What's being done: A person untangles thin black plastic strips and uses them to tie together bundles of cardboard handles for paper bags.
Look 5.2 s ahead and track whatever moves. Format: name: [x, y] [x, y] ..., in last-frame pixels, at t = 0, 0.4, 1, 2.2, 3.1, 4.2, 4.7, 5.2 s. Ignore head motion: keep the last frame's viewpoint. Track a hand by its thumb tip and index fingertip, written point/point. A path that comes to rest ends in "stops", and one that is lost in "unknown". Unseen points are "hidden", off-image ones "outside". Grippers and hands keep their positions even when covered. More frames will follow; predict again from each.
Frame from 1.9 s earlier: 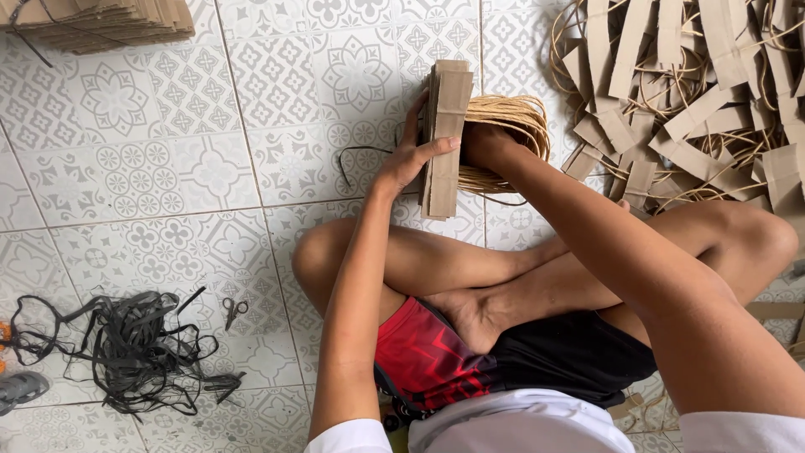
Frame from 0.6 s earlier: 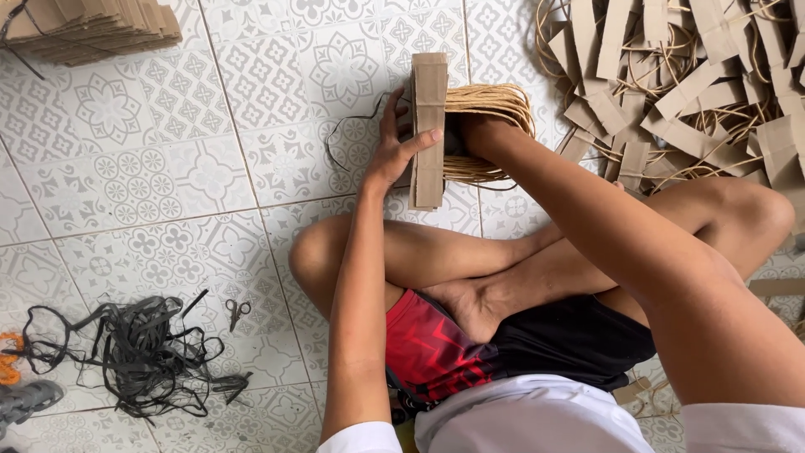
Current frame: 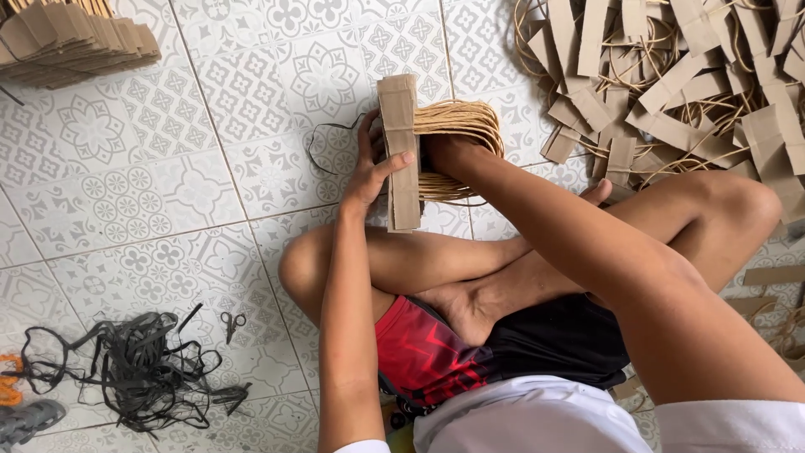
bundle of cardboard handles with twine loops: [410, 151] [412, 147] [426, 155] stops
thin black plastic strip: [320, 126] [324, 116] [352, 98] [370, 118] [366, 133] [384, 145] [384, 153] [387, 158]
left hand: [415, 155]/[375, 107] [415, 154]/[375, 106] [426, 157]/[379, 113] [428, 155]/[386, 115] [426, 151]/[387, 114] [371, 144]/[362, 147] [369, 150]/[363, 156] [364, 147]/[362, 157]
right hand: [422, 136]/[423, 119] [428, 144]/[427, 132] [431, 164]/[447, 155] [450, 157]/[457, 147] [445, 165]/[442, 153] [450, 155]/[435, 151] [433, 164]/[432, 145] [442, 157]/[435, 142]

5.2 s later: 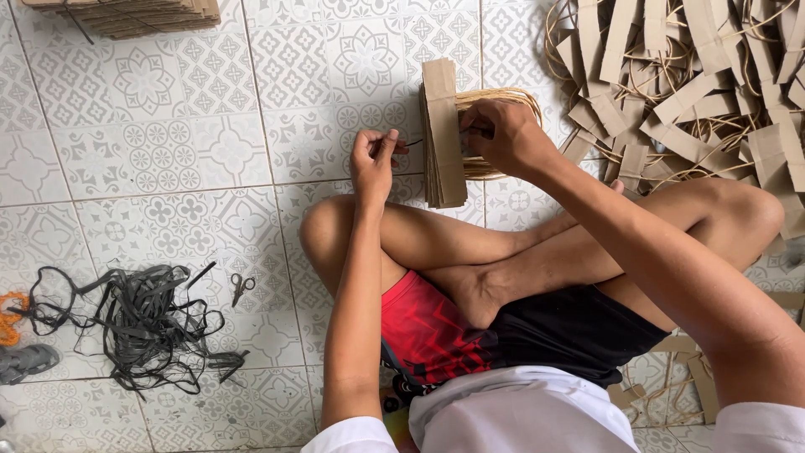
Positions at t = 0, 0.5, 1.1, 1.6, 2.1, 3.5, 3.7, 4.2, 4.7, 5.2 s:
bundle of cardboard handles with twine loops: [453, 132] [453, 132] [462, 137] [472, 147] [478, 145] [470, 149] [469, 148] [477, 149] stops
thin black plastic strip: [414, 142] [421, 139] [452, 149] [462, 159] [443, 152] [466, 148] [459, 145] [464, 138] stops
left hand: [393, 131]/[389, 142] [413, 140]/[408, 132] [454, 155]/[447, 161] [468, 163]/[462, 165] [457, 155]/[459, 148] [482, 173]/[466, 118] [468, 164]/[464, 127] [457, 135]/[456, 146] [463, 132]/[461, 141] [458, 129]/[455, 127]
right hand: [467, 143]/[462, 129] [511, 152]/[472, 153] [455, 153]/[460, 148] [471, 161]/[476, 157] [474, 144]/[477, 142] [471, 158]/[472, 152] [475, 149]/[477, 150] [478, 141]/[485, 157] [481, 147]/[486, 159] [485, 141]/[482, 141]

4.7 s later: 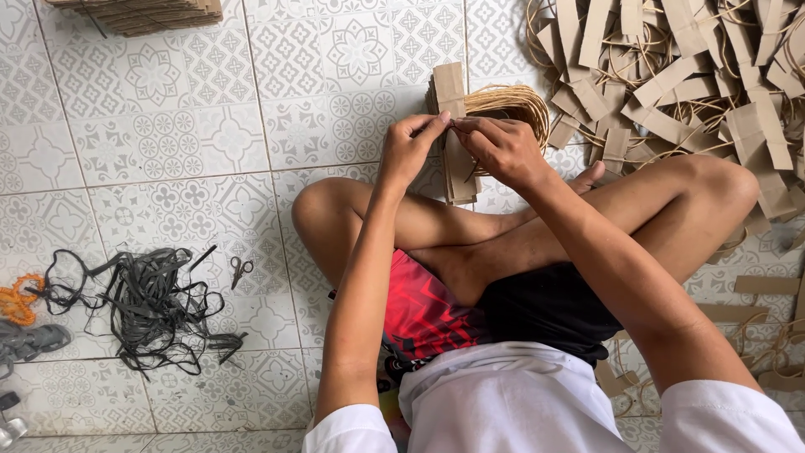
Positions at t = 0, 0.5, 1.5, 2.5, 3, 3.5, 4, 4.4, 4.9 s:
bundle of cardboard handles with twine loops: [462, 132] [462, 131] [457, 143] [467, 152] stops
thin black plastic strip: [450, 122] [452, 122] [454, 148] [466, 155] [470, 154] [475, 145] [475, 147] [473, 146] [467, 152]
left hand: [448, 117]/[447, 127] [442, 115]/[441, 114] [419, 149]/[429, 140] [448, 152]/[439, 141] [449, 159]/[430, 165] [441, 152]/[467, 142] [440, 154]/[465, 150] stops
right hand: [463, 130]/[470, 142] [468, 124]/[465, 125] [493, 145]/[490, 146] [495, 160]/[497, 150] [504, 161]/[507, 152] [500, 153]/[500, 149] [505, 153]/[508, 148] [512, 148]/[509, 135] [480, 163]/[477, 161]

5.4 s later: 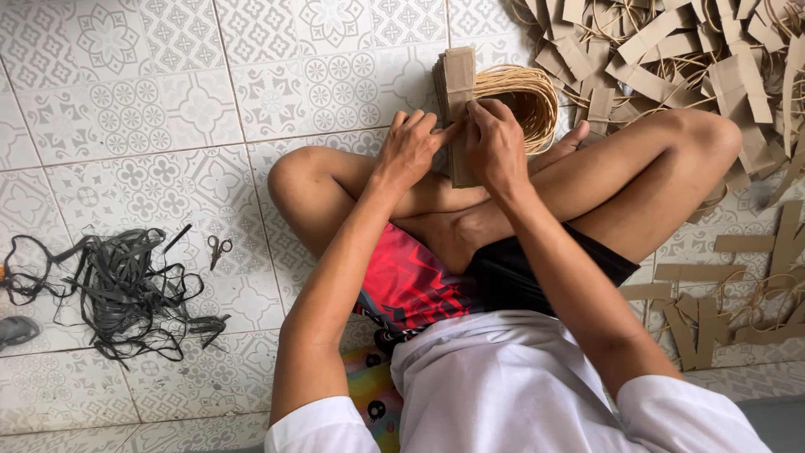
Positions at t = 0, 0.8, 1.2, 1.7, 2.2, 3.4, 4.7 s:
thin black plastic strip: [462, 120] [457, 123] [445, 122] [449, 130] [450, 132] [443, 110] [452, 121]
left hand: [442, 127]/[458, 126] [431, 137]/[459, 126] [409, 135]/[413, 110] [417, 127]/[417, 122] [419, 125]/[418, 123] [452, 141]/[438, 109] [461, 137]/[428, 113]
right hand: [469, 117]/[466, 108] [464, 108]/[467, 112] [453, 111]/[458, 113] [458, 115]/[459, 120] [461, 113]/[461, 118] [451, 110]/[449, 114] [478, 108]/[483, 97]

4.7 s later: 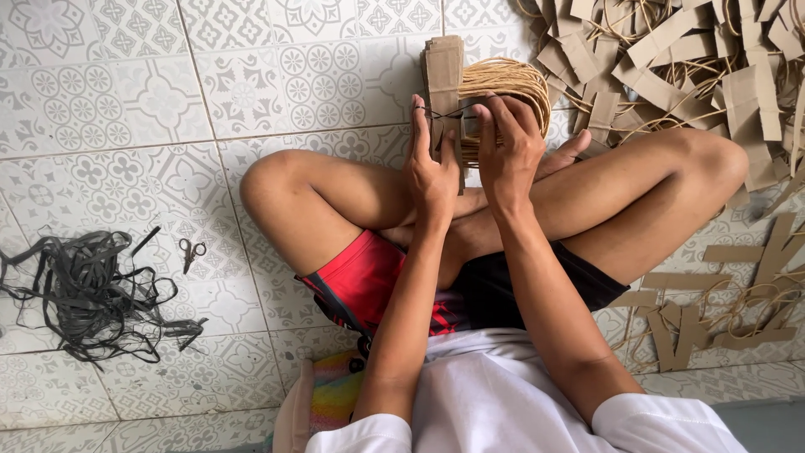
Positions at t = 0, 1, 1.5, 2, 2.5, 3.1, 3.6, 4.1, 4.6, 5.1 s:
bundle of cardboard handles with twine loops: [453, 111] [457, 109] [461, 108] [462, 106] [464, 105] stops
thin black plastic strip: [447, 116] [428, 112] [447, 115] [447, 104] [452, 113] [443, 103] [446, 99] [452, 106] [454, 94] [455, 101]
left hand: [455, 131]/[421, 103] [415, 123]/[407, 134] [418, 123]/[419, 100] [449, 101]/[441, 96] [427, 103]/[423, 100] [440, 114]/[440, 94] [448, 121]/[448, 91] [448, 125]/[455, 98] [449, 117]/[450, 103] [450, 110]/[451, 108]
right hand: [477, 106]/[484, 94] [457, 90]/[453, 96] [460, 87]/[456, 95] [459, 86]/[456, 93] [465, 96]/[466, 104] [450, 101]/[448, 105] [452, 108]/[448, 101] [448, 108]/[449, 103] [453, 101]/[455, 100] [456, 104]/[459, 107]

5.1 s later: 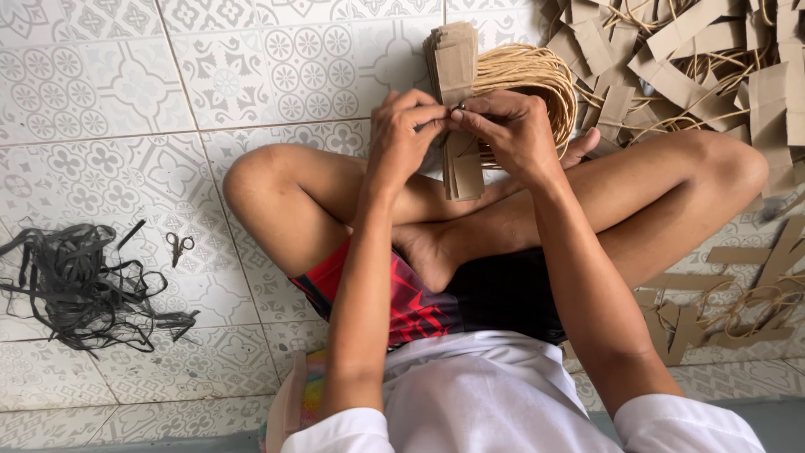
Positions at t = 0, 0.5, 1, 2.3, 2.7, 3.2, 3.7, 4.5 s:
bundle of cardboard handles with twine loops: [467, 108] [468, 107] [468, 107] [461, 91] stops
thin black plastic strip: [454, 108] [456, 108] [458, 115] [449, 90] [452, 87] [451, 88] [450, 91] [450, 83]
left hand: [449, 116]/[451, 114] [441, 110]/[448, 110] [450, 111]/[454, 110] [431, 91]/[442, 97] [440, 91]/[443, 80] [441, 84]/[442, 86] [441, 94]/[437, 88] [436, 74]/[440, 80]
right hand: [455, 114]/[458, 116] [449, 118]/[456, 101] [478, 122]/[465, 117] [477, 106]/[460, 87] [473, 102]/[459, 81] stops

